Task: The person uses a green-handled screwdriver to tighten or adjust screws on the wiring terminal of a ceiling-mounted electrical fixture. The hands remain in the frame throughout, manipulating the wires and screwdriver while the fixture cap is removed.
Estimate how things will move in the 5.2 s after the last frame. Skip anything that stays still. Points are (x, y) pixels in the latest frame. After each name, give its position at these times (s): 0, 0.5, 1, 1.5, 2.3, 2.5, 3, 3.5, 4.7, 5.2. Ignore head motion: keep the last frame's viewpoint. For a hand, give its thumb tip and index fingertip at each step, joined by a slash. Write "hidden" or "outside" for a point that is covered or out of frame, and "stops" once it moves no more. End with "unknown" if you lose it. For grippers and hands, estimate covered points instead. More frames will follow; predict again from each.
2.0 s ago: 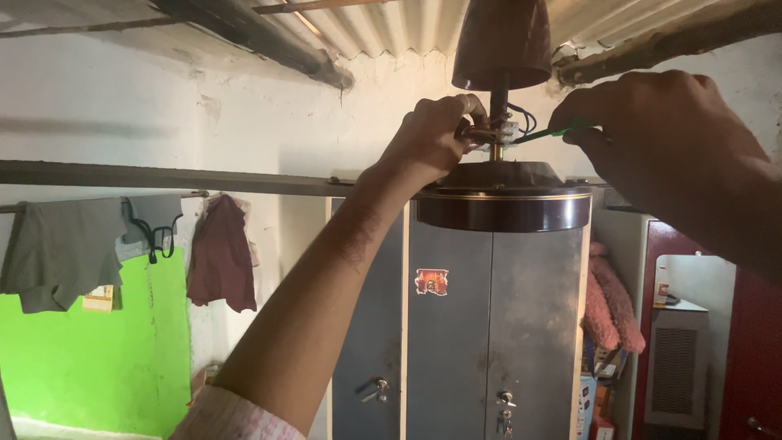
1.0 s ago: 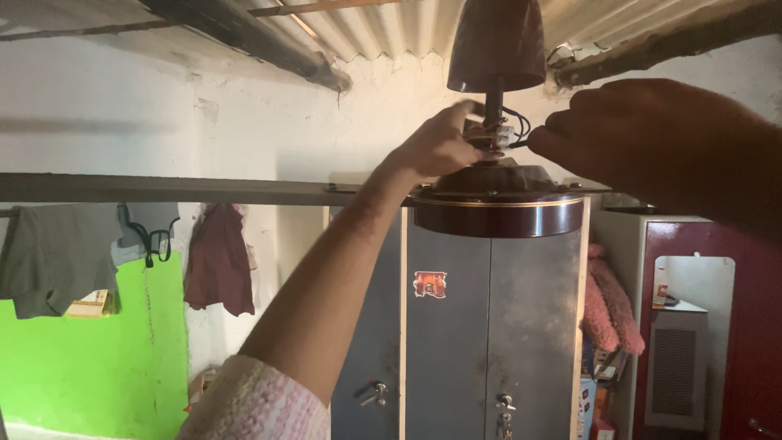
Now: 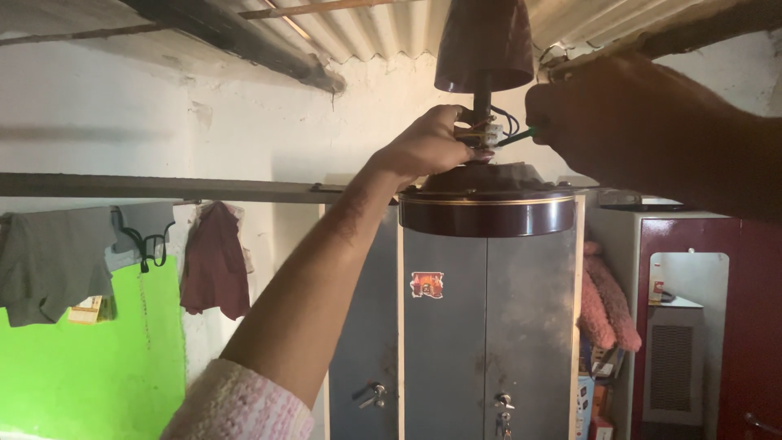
green-handled screwdriver: (535, 131) (544, 138) (530, 138) (540, 141) (539, 147) (546, 148) (538, 145) (514, 143) (552, 134) (537, 136)
left hand: (488, 156)/(486, 129) (487, 157)/(476, 133) (486, 160)/(479, 132) (487, 157)/(476, 128) (489, 160)/(471, 135) (485, 158)/(475, 132) (487, 160)/(472, 133) (492, 157)/(469, 99) (521, 147)/(524, 130) (530, 155)/(527, 131)
right hand: (551, 138)/(554, 124) (554, 140)/(562, 157) (570, 144)/(553, 135) (548, 147)/(558, 140) (535, 156)/(550, 149) (539, 142)/(543, 153) (539, 154)/(544, 144) (573, 146)/(507, 136) (568, 146)/(587, 133) (622, 159)/(556, 118)

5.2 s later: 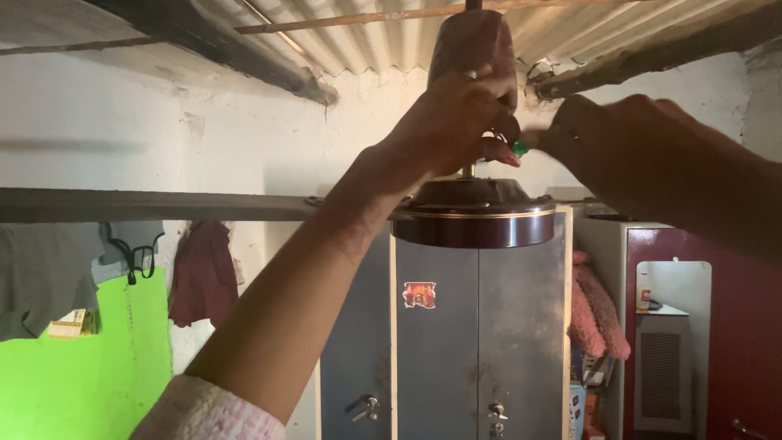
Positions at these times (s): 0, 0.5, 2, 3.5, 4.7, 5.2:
green-handled screwdriver: (523, 148) (545, 145) (545, 143) (550, 142) (539, 146) (548, 138)
left hand: (516, 167)/(513, 144) (526, 176)/(529, 145) (530, 172)/(526, 143) (522, 171)/(525, 140) (529, 178)/(520, 139) (523, 172)/(522, 144)
right hand: (605, 171)/(541, 131) (558, 157)/(564, 129) (571, 145)/(573, 143) (565, 147)/(568, 125) (578, 171)/(558, 142) (561, 150)/(564, 134)

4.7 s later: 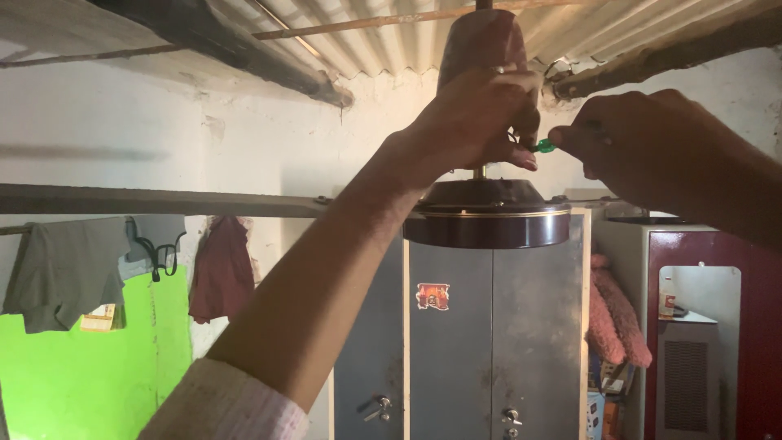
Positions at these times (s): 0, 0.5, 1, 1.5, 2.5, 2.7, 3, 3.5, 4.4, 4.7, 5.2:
green-handled screwdriver: (549, 144) (556, 135) (558, 138) (602, 126) (597, 138) (579, 129) (566, 133) (562, 137) (554, 144) stops
left hand: (537, 176)/(527, 137) (531, 170)/(530, 142) (529, 168)/(517, 121) (470, 149)/(474, 123) (464, 161)/(461, 144) (469, 159)/(464, 147) (480, 166)/(473, 135) (482, 165)/(469, 132) (465, 128)/(435, 88) (461, 134)/(438, 84) (472, 125)/(495, 94)
right hand: (589, 169)/(568, 139) (570, 147)/(573, 131) (575, 142)/(575, 132) (617, 124)/(609, 121) (621, 146)/(607, 122) (587, 130)/(594, 116) (583, 136)/(585, 124) (583, 138)/(580, 125) (574, 146)/(566, 135) (572, 152)/(564, 144) (576, 149)/(571, 139)

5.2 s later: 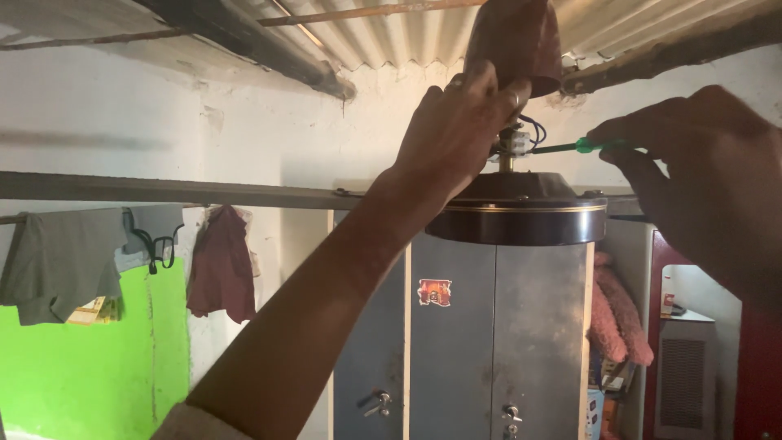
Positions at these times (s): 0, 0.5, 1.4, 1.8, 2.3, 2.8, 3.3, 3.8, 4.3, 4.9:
left hand: (493, 120)/(519, 88) (508, 163)/(506, 149) (490, 134)/(496, 133) (496, 139)/(500, 133) (491, 142)/(495, 134) (493, 143)/(499, 133) (497, 139)/(501, 133) (491, 142)/(497, 135) (489, 144)/(497, 139) (516, 163)/(503, 155)
right hand: (610, 148)/(603, 138) (610, 150)/(601, 142) (612, 156)/(603, 145) (612, 160)/(600, 155) (608, 157)/(610, 142) (615, 156)/(612, 140) (612, 161)/(606, 147) (608, 165)/(602, 149) (606, 162)/(605, 145) (601, 148)/(606, 131)

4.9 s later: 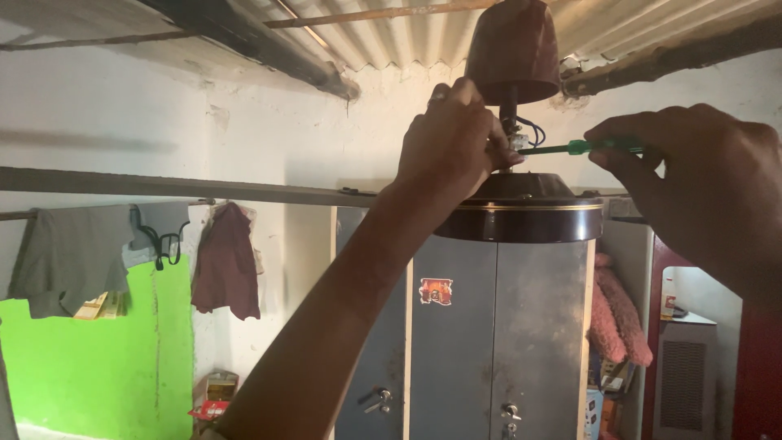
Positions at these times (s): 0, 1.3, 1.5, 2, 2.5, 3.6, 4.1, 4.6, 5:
green-handled screwdriver: (580, 147) (612, 144) (604, 153) (598, 155) (598, 158) (575, 158) (563, 150) (556, 147) (551, 148)
left hand: (513, 165)/(501, 157) (506, 140)/(502, 135) (502, 135)/(503, 136) (483, 141)/(484, 135) (474, 140)/(492, 131) (461, 151)/(459, 151) (456, 160)/(459, 146) (470, 156)/(465, 146) (476, 158)/(466, 150)
right hand: (594, 151)/(599, 135) (627, 144)/(630, 133) (649, 176)/(621, 150) (652, 174)/(619, 154) (641, 190)/(620, 156) (632, 175)/(597, 158) (616, 162)/(584, 146) (608, 163)/(579, 151) (595, 170)/(571, 160)

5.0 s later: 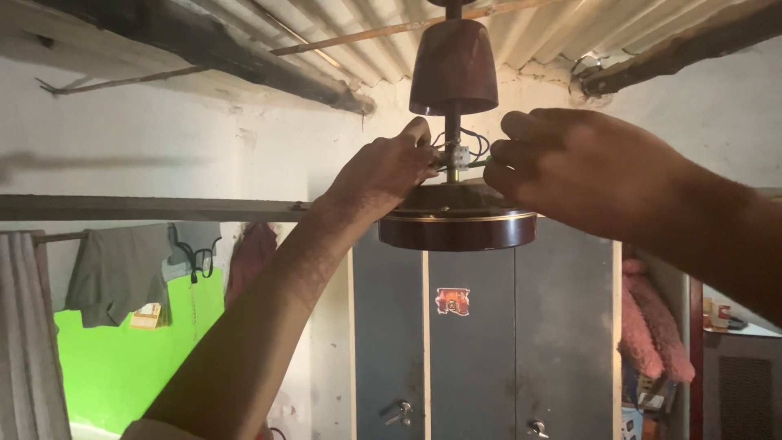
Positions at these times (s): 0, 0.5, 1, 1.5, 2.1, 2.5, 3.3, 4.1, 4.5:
green-handled screwdriver: (486, 161) (493, 157) (503, 163) (494, 159) (528, 144) (492, 141) (496, 147) (558, 119) (574, 87)
left hand: (435, 172)/(427, 164) (435, 168)/(425, 168) (437, 175)/(429, 172) (424, 174)/(429, 165) (428, 174)/(429, 171) (428, 174)/(430, 170) (429, 173)/(427, 174) (466, 125)/(456, 124) (437, 141)/(439, 147)
right hand: (530, 181)/(508, 172) (549, 161)/(508, 147) (548, 172)/(516, 160) (539, 166)/(517, 152) (571, 154)/(558, 153) (526, 139)/(506, 133) (531, 144)/(508, 139) (569, 127)/(561, 109) (574, 115)/(566, 64)

